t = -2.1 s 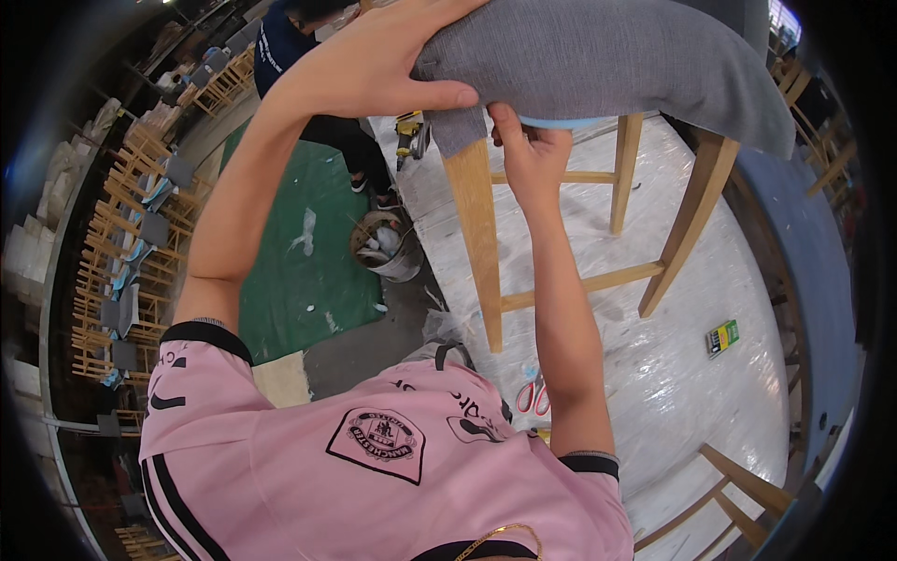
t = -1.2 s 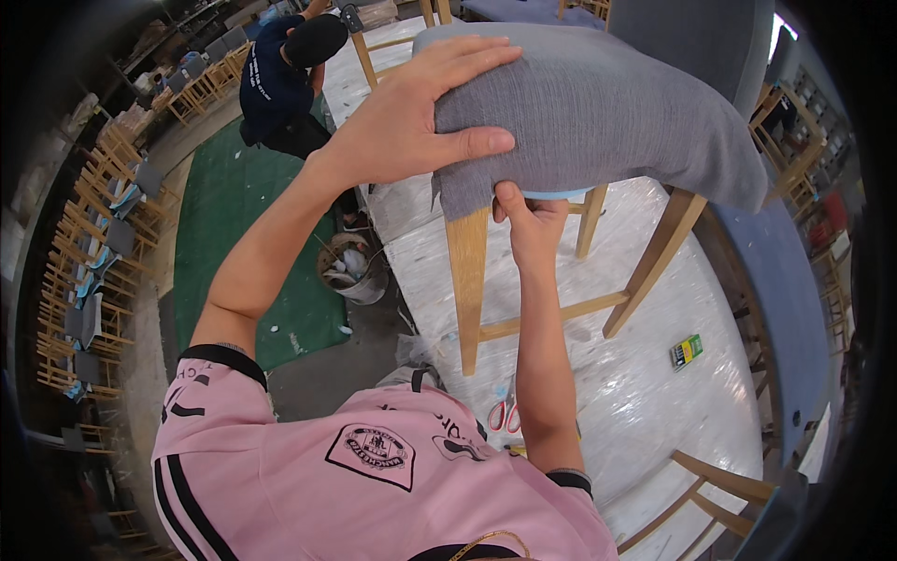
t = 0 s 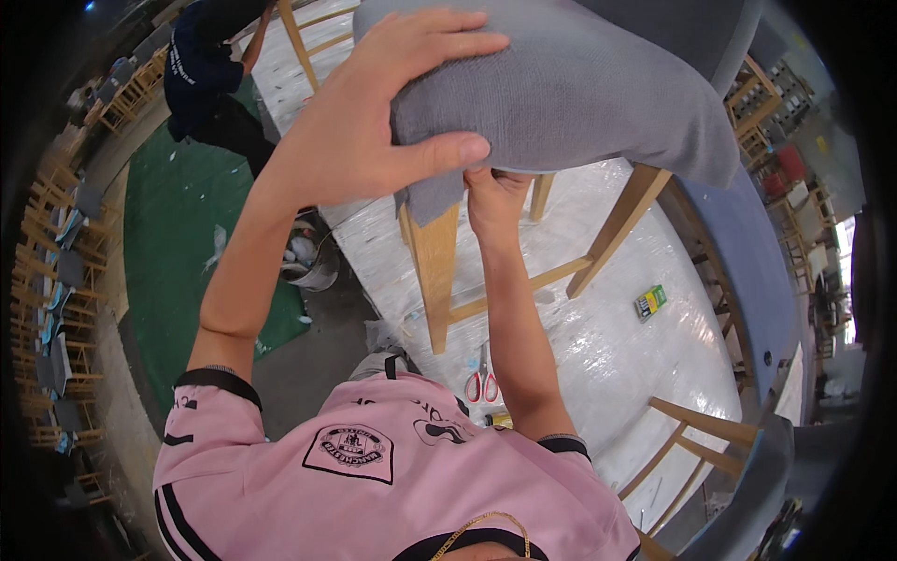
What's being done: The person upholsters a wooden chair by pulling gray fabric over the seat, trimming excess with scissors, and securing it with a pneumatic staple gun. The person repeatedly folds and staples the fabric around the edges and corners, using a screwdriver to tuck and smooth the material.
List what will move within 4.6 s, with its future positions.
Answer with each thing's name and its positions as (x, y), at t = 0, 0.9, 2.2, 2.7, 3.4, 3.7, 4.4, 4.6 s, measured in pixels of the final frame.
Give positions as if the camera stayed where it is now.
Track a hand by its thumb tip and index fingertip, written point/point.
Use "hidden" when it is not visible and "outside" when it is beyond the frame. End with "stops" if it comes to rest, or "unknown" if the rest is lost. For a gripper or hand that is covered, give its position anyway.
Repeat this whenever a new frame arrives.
wooden chair with gray fabric cover: (540, 154) (563, 146) hidden hidden hidden hidden (489, 141) (499, 136)
yellow and black pneumatic staple gun: (499, 419) (499, 419) (517, 437) (588, 408) (549, 351) (568, 362) (563, 418) (542, 435)
right hand: (462, 164)/(467, 141) (483, 198)/(493, 176) (516, 426)/(507, 425) (578, 393)/(591, 377) (479, 276)/(478, 247) (485, 282)/(498, 245) (528, 403)/(530, 400) (520, 424)/(512, 417)

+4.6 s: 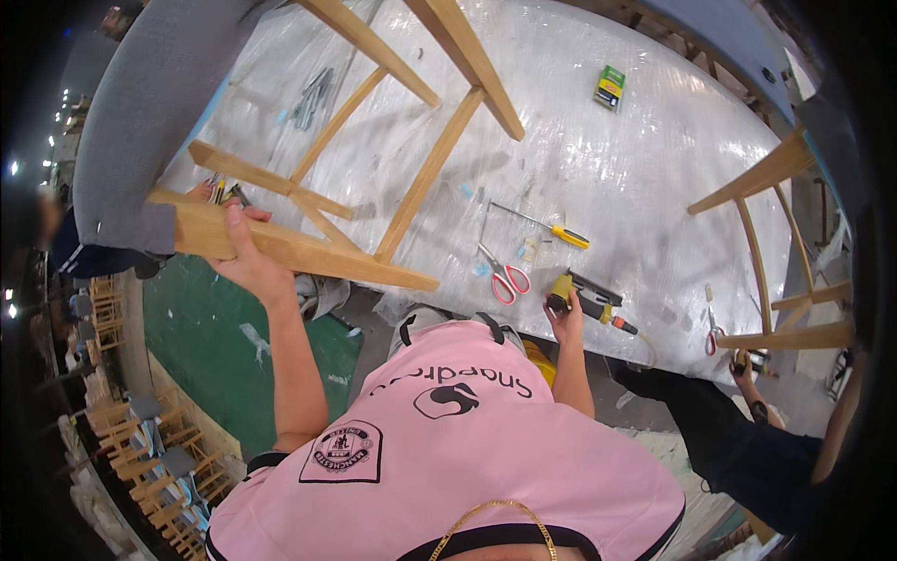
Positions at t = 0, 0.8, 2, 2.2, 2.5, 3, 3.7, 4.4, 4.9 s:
wooden chair with gray fabric cover: (259, 105) (245, 88) (224, 131) (219, 130) (209, 127) (214, 128) (232, 114) (218, 123) (215, 124)
yellow and black pneumatic staple gun: (583, 299) (547, 323) stops
red and white handled scissors: (503, 276) (500, 271) (236, 160) (212, 155) (217, 143) (195, 151) (201, 141) (179, 181) (164, 218)
left hand: (241, 207)/(221, 198) (231, 193)/(177, 231) (202, 261)/(219, 236) (208, 256)/(229, 227) (215, 239)/(211, 225) (215, 250)/(185, 246) (215, 223)/(242, 222) (213, 220)/(232, 212) (224, 215)/(244, 215)
right hand: (572, 290)/(562, 287) (503, 277)/(508, 257) (346, 172)/(322, 84) (307, 164)/(305, 80) (309, 153)/(298, 75) (291, 149)/(281, 85) (290, 147)/(276, 79) (288, 167)/(267, 112) (269, 202)/(247, 139)

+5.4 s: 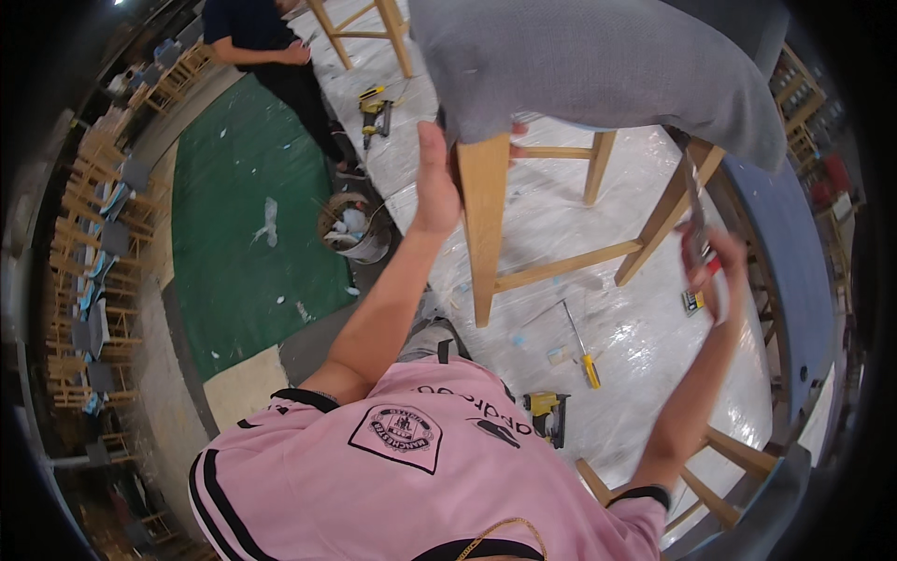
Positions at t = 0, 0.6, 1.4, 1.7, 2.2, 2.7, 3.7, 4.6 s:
wooden chair with gray fabric cover: (589, 119) (639, 112) (687, 139) (677, 118) (657, 123) stops
red and white handled scissors: (701, 238) (600, 394) (612, 466) (642, 450) (680, 404) (701, 373) (704, 297) (627, 325)
small gray fabric scrap: hidden hidden hidden hidden hidden hidden (704, 289) (644, 297)
left hand: (399, 120)/(490, 111) (442, 105)/(517, 109) (713, 324)/(740, 254) (725, 204)/(727, 176) (699, 255)/(673, 263) (696, 272)/(678, 278) (688, 285)/(674, 283) (616, 288)/(673, 250)
right hand: (689, 268)/(677, 229) (591, 379)/(589, 369) (612, 458)/(630, 436) (617, 443)/(653, 425) (646, 434)/(672, 409) (664, 404)/(686, 392) (667, 334)/(695, 348) (627, 304)/(667, 316)

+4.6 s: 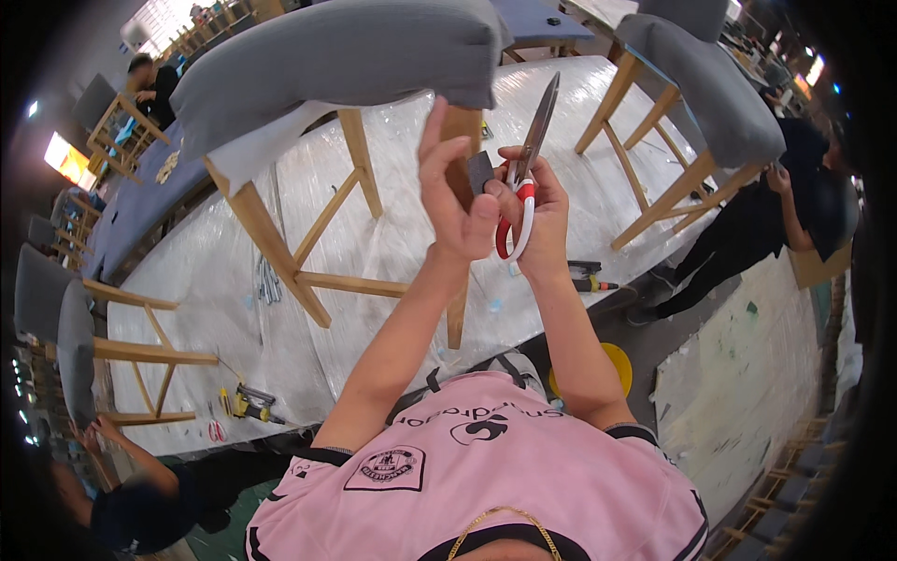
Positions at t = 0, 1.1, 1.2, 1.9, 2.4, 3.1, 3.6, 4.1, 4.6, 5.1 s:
wooden chair with gray fabric cover: (350, 119) (490, 85) (477, 65) (478, 52) (486, 72) (482, 74) stops
red and white handled scissors: (523, 180) (514, 301) (519, 294) stops
long yellow-handled screwdriver: (512, 240) (512, 240) (512, 240) (533, 218) (473, 194) (478, 204) (469, 221) (436, 226) (473, 209) (459, 221)
small gray fabric scrap: (479, 171) (433, 313) stops
left hand: (483, 189)/(459, 134) (451, 14)/outside (443, 23)/outside (450, 58)/outside (450, 74)/outside (439, 80)/outside (432, 86)/outside (439, 89)/outside (441, 91)/outside (437, 94)/outside
right hand: (490, 185)/(504, 151) (513, 313)/(510, 303) (519, 265)/(515, 250) (554, 237)/(541, 241) (550, 216)/(526, 196) (549, 227)/(535, 202) (530, 244)/(520, 217) (495, 251)/(491, 224) (536, 236)/(525, 213) (527, 245)/(517, 220)

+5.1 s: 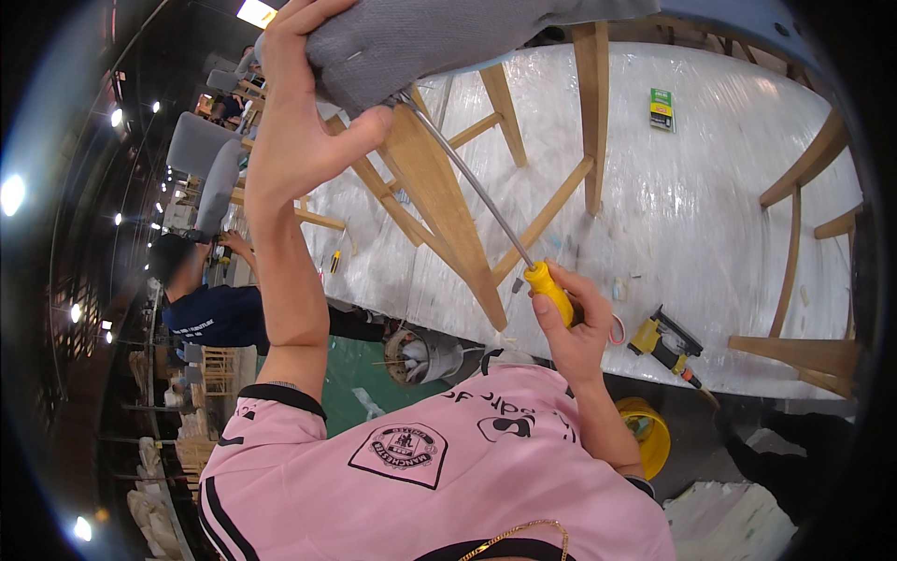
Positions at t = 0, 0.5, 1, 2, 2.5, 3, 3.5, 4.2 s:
wooden chair with gray fabric cover: (474, 70) (483, 67) (471, 66) (457, 51) (390, 74) (356, 121) (363, 124) (378, 119)
long yellow-handled screwdriver: (507, 229) (463, 197) (507, 216) (484, 192) (604, 294) (571, 364) (519, 307) (523, 283)
left hand: (383, 118)/outside (395, 100)/outside (393, 106)/outside (428, 75)/outside outside (399, 69)/outside (378, 79)/outside (400, 63)/outside
right hand: (531, 300)/(544, 267) (471, 259)/(489, 232) (530, 288)/(547, 254) (493, 253)/(513, 225) (567, 350)/(592, 333) (506, 414)/(555, 397) (485, 383)/(529, 360) (482, 359)/(524, 336)

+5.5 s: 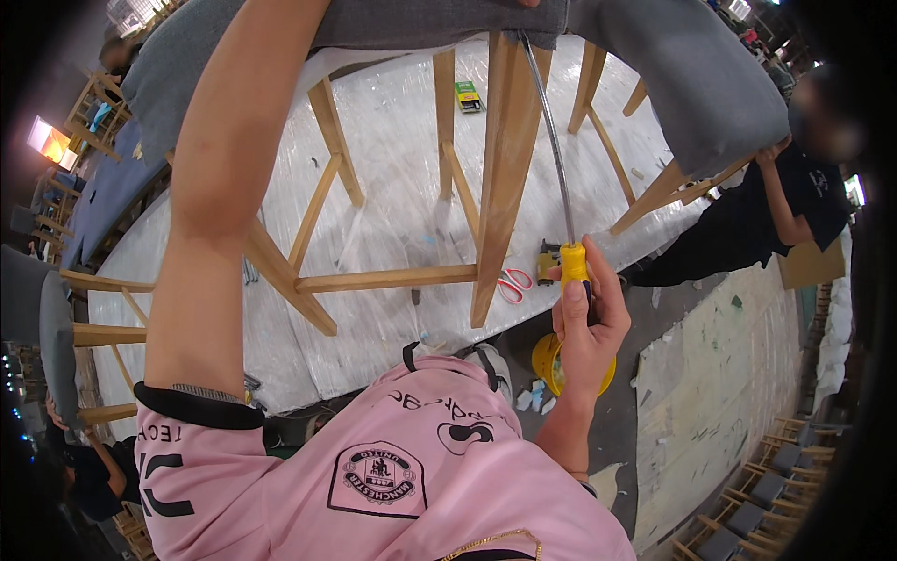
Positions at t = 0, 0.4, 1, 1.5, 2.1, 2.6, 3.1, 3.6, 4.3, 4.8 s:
wooden chair with gray fabric cover: (371, 77) (370, 76) (374, 66) (384, 68) (393, 62) (405, 56) (404, 46) (410, 60) (419, 66) (397, 61)
long yellow-handled screwdriver: (565, 201) (549, 196) (537, 178) (559, 191) (556, 195) (538, 182) (521, 159) (518, 174) (522, 169) (536, 187)
left hand: (535, 4)/outside (523, 0)/outside (525, 10)/outside outside outside outside (533, 12)/outside (544, 12)/outside (546, 41)/(553, 18) (564, 13)/(552, 4)
right hand: (571, 280)/(582, 241) (552, 268)/(562, 233) (541, 251)/(551, 218) (559, 267)/(569, 232) (563, 266)/(569, 231) (542, 247)/(546, 218) (530, 217)/(535, 189) (524, 237)/(530, 210) (525, 230)/(538, 200) (547, 240)/(556, 213)

